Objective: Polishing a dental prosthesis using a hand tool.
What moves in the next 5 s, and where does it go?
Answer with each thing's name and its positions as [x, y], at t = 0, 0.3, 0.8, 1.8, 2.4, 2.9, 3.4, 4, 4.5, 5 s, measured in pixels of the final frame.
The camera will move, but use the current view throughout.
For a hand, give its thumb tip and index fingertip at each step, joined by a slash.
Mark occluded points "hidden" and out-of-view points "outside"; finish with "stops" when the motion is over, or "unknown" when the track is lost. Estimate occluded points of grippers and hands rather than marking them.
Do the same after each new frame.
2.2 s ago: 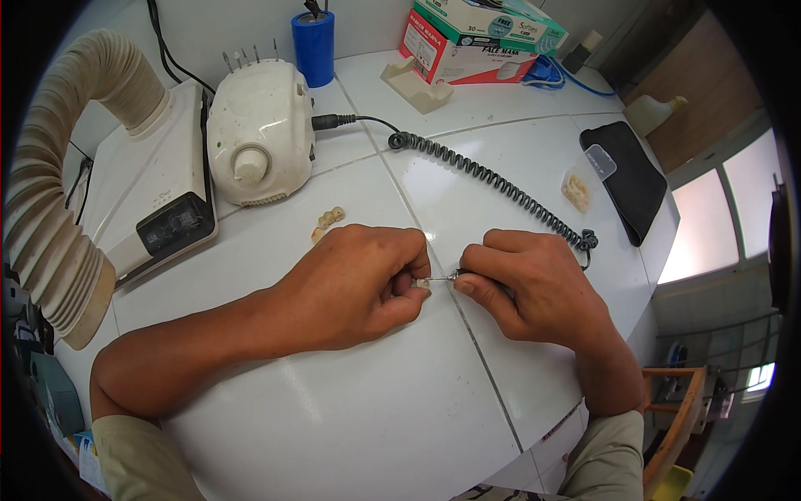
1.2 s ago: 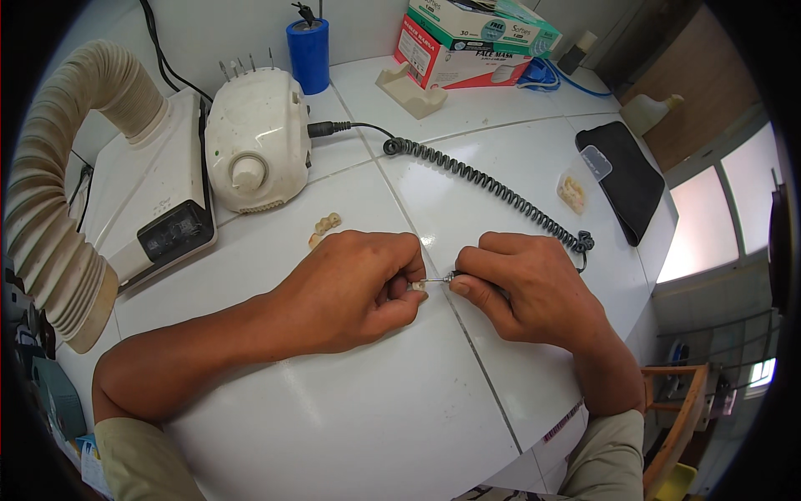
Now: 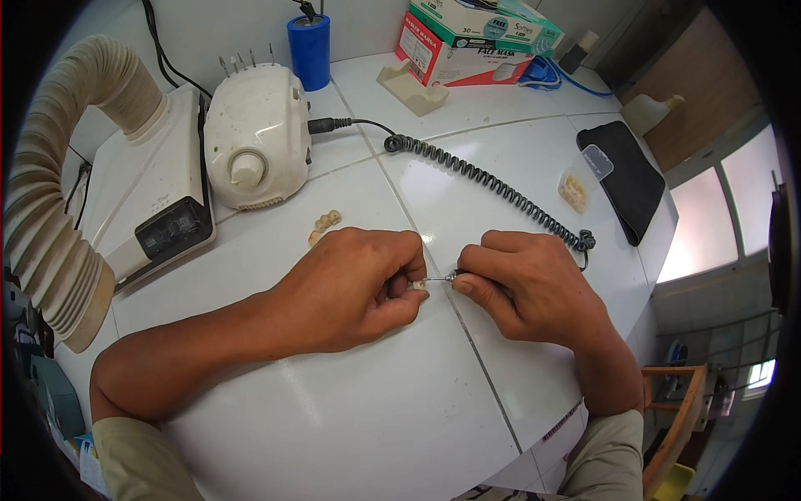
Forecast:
small ivory dental crown: [418, 284] [417, 285] [416, 282] [439, 284] [439, 284] [439, 284] [439, 284] [432, 274] [426, 267] [421, 254]
black rotary handpiece with coiled cord: [463, 273] [462, 275] [485, 223] [466, 202] [466, 205] [467, 206] [466, 211] [469, 220] [487, 225] [496, 233]
left hand: [418, 298]/[405, 285] [417, 297]/[404, 284] [419, 296]/[405, 279] [413, 269]/[385, 271] [398, 228]/[412, 244] [401, 228]/[446, 239] [404, 274]/[406, 266] [416, 294]/[428, 278] [411, 265]/[408, 266] [418, 262]/[420, 253]
right hand: [459, 283]/[473, 279] [458, 284]/[472, 280] [470, 231]/[483, 225] [450, 212]/[463, 195] [448, 214]/[462, 197] [449, 219]/[462, 199] [449, 224]/[461, 200] [449, 234]/[463, 204] [470, 234]/[479, 220] [477, 240]/[486, 234]

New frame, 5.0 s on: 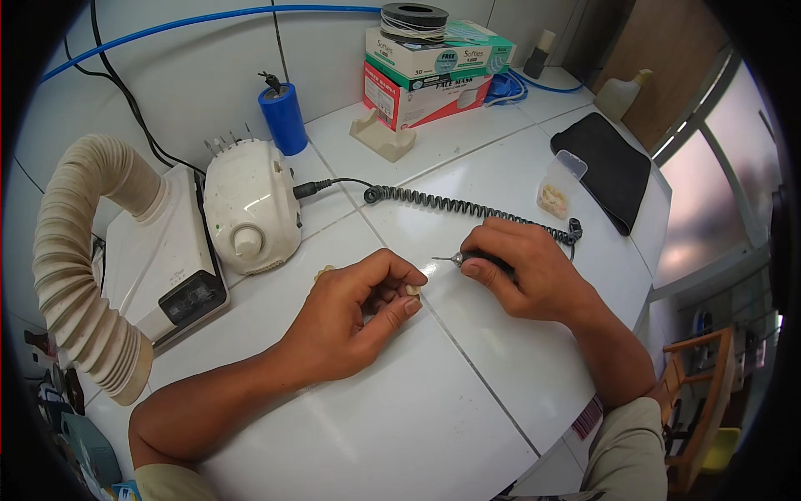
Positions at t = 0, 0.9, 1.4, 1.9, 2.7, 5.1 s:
small ivory dental crown: [412, 291] [410, 297] [411, 302] [413, 305] stops
black rotary handpiece with coiled cord: [479, 258] [478, 273] [469, 293] [462, 296] [454, 301] [452, 302]
left hand: [410, 297]/[412, 289] [403, 307]/[409, 292] [405, 312]/[405, 297] [409, 317]/[404, 301] [414, 322]/[405, 306] [414, 321]/[403, 306]
right hand: [463, 268]/[472, 260] [461, 283]/[478, 277] [452, 307]/[465, 294] [448, 310]/[462, 297] [443, 317]/[462, 304] [443, 315]/[458, 302]

